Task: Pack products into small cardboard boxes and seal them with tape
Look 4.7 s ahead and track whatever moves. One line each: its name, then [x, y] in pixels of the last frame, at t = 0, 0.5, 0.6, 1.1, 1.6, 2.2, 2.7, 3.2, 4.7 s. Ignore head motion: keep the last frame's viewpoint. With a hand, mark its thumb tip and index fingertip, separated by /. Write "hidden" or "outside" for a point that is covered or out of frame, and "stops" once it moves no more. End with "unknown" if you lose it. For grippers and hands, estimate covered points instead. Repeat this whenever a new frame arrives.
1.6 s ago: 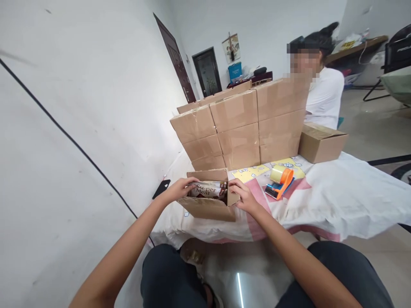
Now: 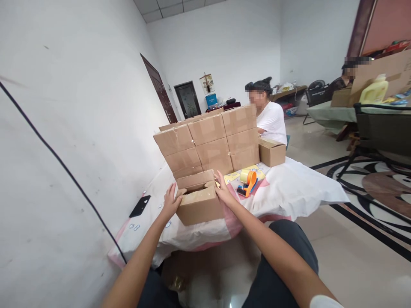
orange and blue tape dispenser: [248, 182] [248, 182] [248, 182] [244, 191] [237, 197] [242, 196] [251, 187] [242, 193] [250, 185]
strip of clear tape: hidden hidden hidden hidden hidden hidden [254, 236] [243, 227] [198, 185]
left hand: [180, 195]/[177, 183] [196, 211]/[194, 193] [200, 211]/[197, 192] [203, 198]/[197, 184] [238, 189]/[232, 170] [242, 204]/[244, 208] [249, 226]/[254, 239] [239, 234]/[242, 242] [192, 177]/[193, 187]
right hand: [213, 187]/[213, 172] [238, 176]/[241, 170] [249, 174]/[255, 170] [242, 183]/[246, 188] [243, 184]/[235, 187] [249, 187]/[248, 198] [261, 174]/[253, 181] [255, 175]/[253, 185] [246, 171]/[251, 172]

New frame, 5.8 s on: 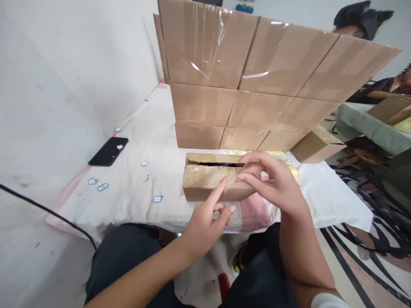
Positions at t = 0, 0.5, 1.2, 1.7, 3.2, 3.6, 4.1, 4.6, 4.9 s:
strip of clear tape: [232, 178] [247, 183] [231, 179] [227, 177] [226, 177] [228, 182] [234, 179] [213, 187] [216, 184]
left hand: [232, 207]/[225, 178] [210, 195]/[204, 188] [216, 194]/[219, 193] [216, 189]/[217, 189] [218, 182]/[213, 191] [227, 187]/[212, 179] [207, 182]/[207, 161] [206, 181]/[202, 165] [211, 181]/[202, 162]
right hand: [238, 176]/[239, 164] [241, 190]/[237, 169] [229, 186]/[222, 164] [228, 184]/[218, 163] [227, 188]/[217, 168] [231, 188]/[221, 171] [236, 177]/[228, 168] [218, 190]/[200, 172] [216, 185]/[208, 181]

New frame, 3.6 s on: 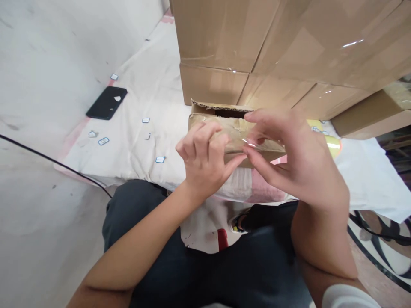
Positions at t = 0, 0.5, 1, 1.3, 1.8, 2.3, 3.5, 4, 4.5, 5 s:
small cardboard box: [230, 133] [228, 132] [221, 129] [220, 128] [224, 127] [221, 128] [207, 146] [206, 142] [208, 141] [262, 155]
strip of clear tape: [249, 142] [261, 137] [224, 150] [230, 146] [230, 131] [234, 114] [223, 127] [232, 113] hidden hidden
left hand: [243, 152]/[225, 141] [217, 143]/[220, 115] [216, 142]/[213, 120] [222, 142]/[212, 113] [222, 150]/[222, 120] [220, 152]/[221, 122] [218, 151]/[214, 121] [215, 145]/[215, 115] [217, 147]/[225, 130] [228, 157]/[240, 149]
right hand: [252, 152]/[243, 120] [264, 135]/[260, 110] [232, 154]/[209, 125] [230, 146]/[219, 139] [234, 141]/[233, 137] [245, 104]/[243, 110] [225, 105]/[221, 88] [224, 112]/[227, 105] [234, 114]/[249, 119] [292, 185]/[287, 152]

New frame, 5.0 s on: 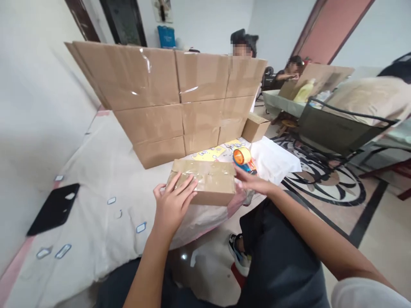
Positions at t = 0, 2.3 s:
small cardboard box: [204, 181] [256, 136]
left hand: [193, 191]/[197, 182] [154, 204]/[156, 204]
right hand: [233, 186]/[225, 169] [91, 134]/[96, 125]

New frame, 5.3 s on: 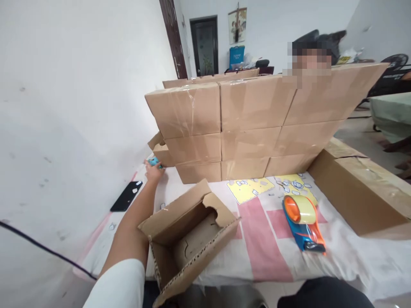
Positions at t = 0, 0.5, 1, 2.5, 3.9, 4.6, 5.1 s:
small cardboard box: [187, 242] [187, 242] [187, 242] [195, 248] [196, 263] [208, 238] [212, 234]
blue snack packet: [154, 162] [151, 160] [113, 165] [173, 248] [199, 244] hidden hidden
left hand: [170, 166]/[165, 163] [156, 166]/[152, 164] [91, 187]/[98, 175] [159, 230]/[170, 201] [174, 211]/[175, 212] [199, 274]/[208, 238] [203, 263]/[216, 238]

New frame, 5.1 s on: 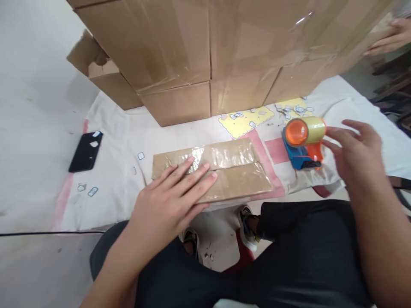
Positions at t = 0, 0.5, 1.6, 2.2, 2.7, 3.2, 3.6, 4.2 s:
orange and blue tape dispenser: [304, 141] [286, 156] [264, 185] [272, 173] [275, 178] [325, 220] [306, 216] [263, 239]
small cardboard box: [212, 174] [189, 159] stops
strip of clear tape: hidden hidden [264, 221] [279, 238] [271, 227] [237, 199] [254, 214] [219, 179]
left hand: [205, 203]/[219, 177] [207, 196]/[216, 197] [263, 226]/[265, 239] [275, 247]/[274, 270] [261, 226]/[256, 233] [240, 209]/[232, 219] [248, 214]/[252, 215] [260, 233]/[230, 173]
right hand: [323, 131]/[339, 121] [293, 159]/[290, 155] [288, 193]/[270, 204] [306, 167]/[288, 184] [310, 161]/[285, 176] [343, 185]/[332, 205] [334, 184]/[322, 207] [292, 188]/[282, 234]

